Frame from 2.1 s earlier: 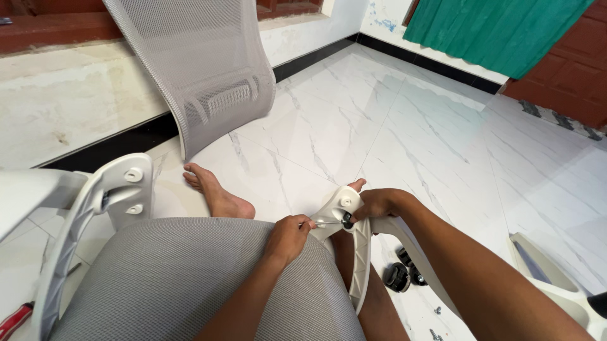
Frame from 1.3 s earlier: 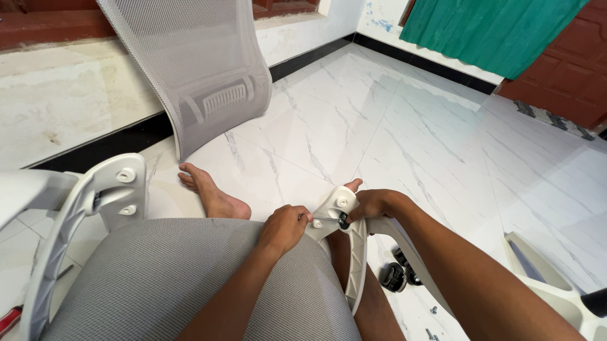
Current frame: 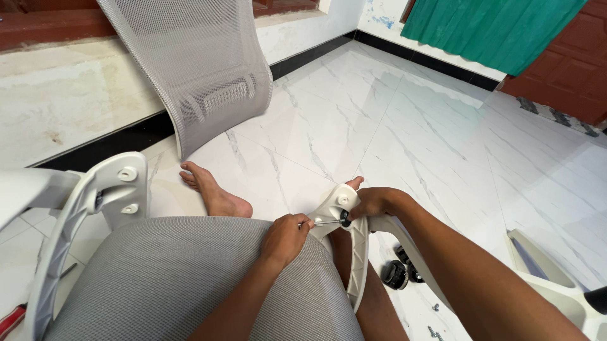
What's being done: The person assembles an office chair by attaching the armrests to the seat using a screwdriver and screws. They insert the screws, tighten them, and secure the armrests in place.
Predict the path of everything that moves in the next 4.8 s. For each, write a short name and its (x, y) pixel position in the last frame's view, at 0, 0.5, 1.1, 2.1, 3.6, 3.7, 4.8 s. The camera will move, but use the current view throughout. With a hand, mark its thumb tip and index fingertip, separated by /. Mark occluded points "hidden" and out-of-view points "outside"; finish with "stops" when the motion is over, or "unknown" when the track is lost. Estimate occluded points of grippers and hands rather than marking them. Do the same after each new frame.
left hand: (312, 222)/(308, 227) (313, 222)/(310, 227) (311, 221)/(310, 226) (306, 222)/(308, 224) (314, 220)/(316, 216) (316, 222)/(316, 217) (301, 222)/(302, 225)

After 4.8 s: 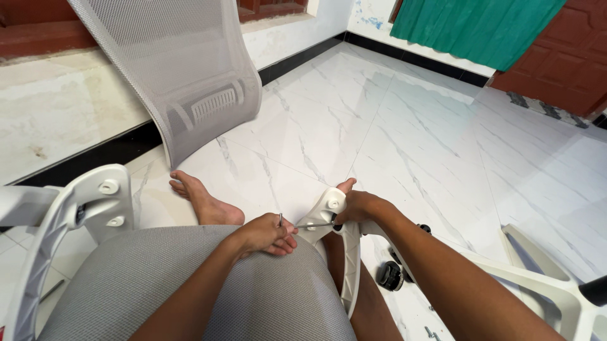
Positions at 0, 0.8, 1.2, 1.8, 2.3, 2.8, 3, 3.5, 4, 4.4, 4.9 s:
metal hex key: (303, 225) (305, 225) (313, 231) (322, 239) (303, 229) stops
left hand: (289, 226)/(292, 229) (291, 230)/(296, 229) (296, 239)/(292, 244) (305, 243)/(301, 236) (291, 229)/(285, 232) (284, 223)/(282, 232) (284, 225)/(283, 234) (292, 227)/(285, 229) (285, 218)/(286, 215) (294, 228)/(297, 218) (281, 233)/(286, 226)

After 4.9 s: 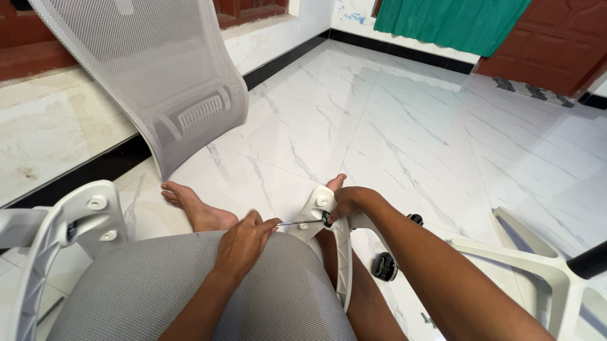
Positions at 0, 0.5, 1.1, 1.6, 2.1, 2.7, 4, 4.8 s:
left hand: (272, 232)/(277, 224) (273, 218)/(273, 200) (274, 232)/(280, 222) (277, 225)/(279, 225) (280, 228)/(288, 221) (275, 230)/(279, 221) (268, 229)/(278, 223) (277, 216)/(283, 217)

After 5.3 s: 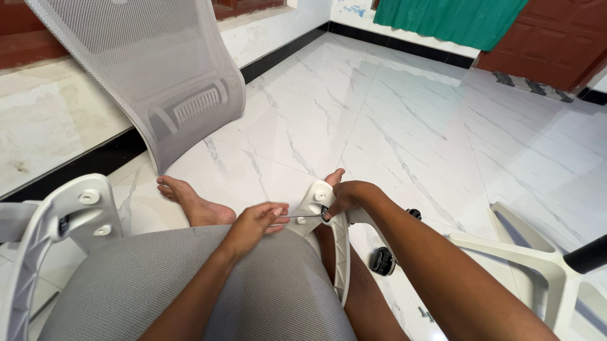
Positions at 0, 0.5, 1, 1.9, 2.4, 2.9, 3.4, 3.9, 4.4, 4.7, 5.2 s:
left hand: (278, 210)/(286, 207) (275, 227)/(284, 224) (276, 213)/(279, 211) (280, 226)/(285, 218) (279, 216)/(281, 216) (280, 222)/(287, 224) (267, 228)/(283, 214) (276, 215)/(274, 212) (275, 230)/(284, 232) (276, 215)/(281, 218) (274, 211)/(278, 219)

